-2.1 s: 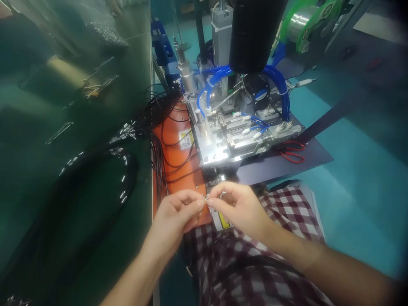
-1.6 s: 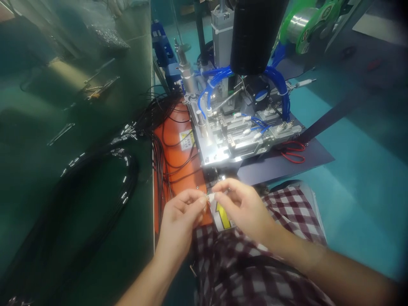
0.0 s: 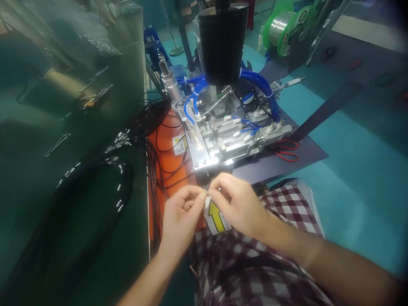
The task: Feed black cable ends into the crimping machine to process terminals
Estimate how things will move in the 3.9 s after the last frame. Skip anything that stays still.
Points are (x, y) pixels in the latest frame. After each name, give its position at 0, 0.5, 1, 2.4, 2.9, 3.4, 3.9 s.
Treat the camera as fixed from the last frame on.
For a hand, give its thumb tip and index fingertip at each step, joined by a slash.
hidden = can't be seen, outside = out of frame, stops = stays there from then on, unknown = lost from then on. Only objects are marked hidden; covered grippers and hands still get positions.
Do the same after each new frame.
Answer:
black cable with colored wire ends: (207, 192) (208, 186) (207, 190) (210, 187) (212, 183) (216, 181) (216, 181)
left hand: (208, 194)/(206, 199) (208, 189)/(207, 197) (209, 188)/(207, 195) (211, 187)/(209, 195) (213, 184)/(211, 193) (217, 182)/(216, 187) (219, 182)/(216, 189)
right hand: (212, 191)/(213, 199) (211, 185)/(211, 190) (211, 192)/(212, 192) (211, 184)/(211, 188) (215, 182)/(213, 184) (221, 174)/(218, 181) (218, 179)/(221, 189)

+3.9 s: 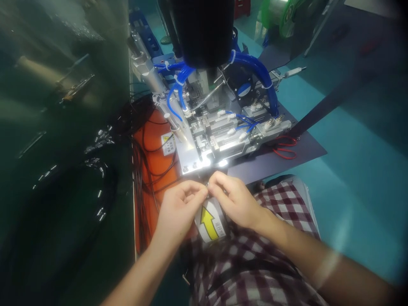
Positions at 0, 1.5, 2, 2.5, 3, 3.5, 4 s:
left hand: (210, 189)/(208, 196) (210, 186)/(208, 192) (211, 186)/(210, 191) (207, 190)/(209, 185) (198, 194)/(206, 186) (193, 193)/(205, 186) (192, 195)/(205, 186)
right hand: (210, 185)/(213, 196) (212, 186)/(214, 191) (212, 182)/(212, 184) (213, 180)/(215, 186) (211, 178)/(212, 183) stops

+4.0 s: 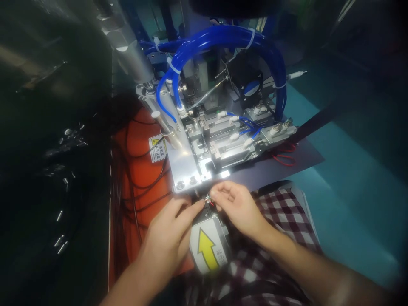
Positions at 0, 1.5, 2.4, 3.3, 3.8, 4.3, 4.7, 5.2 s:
right hand: (210, 192)/(212, 197) (210, 192)/(212, 197) (213, 203)/(214, 207) (217, 202)/(218, 207) (216, 201)/(216, 205) (216, 198)/(215, 204) (216, 196)/(216, 203) (216, 196)/(216, 200)

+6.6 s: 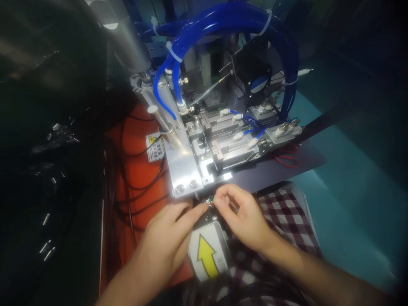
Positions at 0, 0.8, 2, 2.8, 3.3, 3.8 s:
black cable with colored wire ends: (209, 203) (206, 211) (200, 218) (205, 204) stops
left hand: (187, 221)/(205, 207) (180, 232)/(204, 220) (181, 238)/(192, 227) (187, 222)/(199, 208) (185, 223)/(204, 208) (186, 223)/(204, 207)
right hand: (217, 199)/(217, 205) (242, 204)/(239, 205) outside (213, 198)/(214, 202) stops

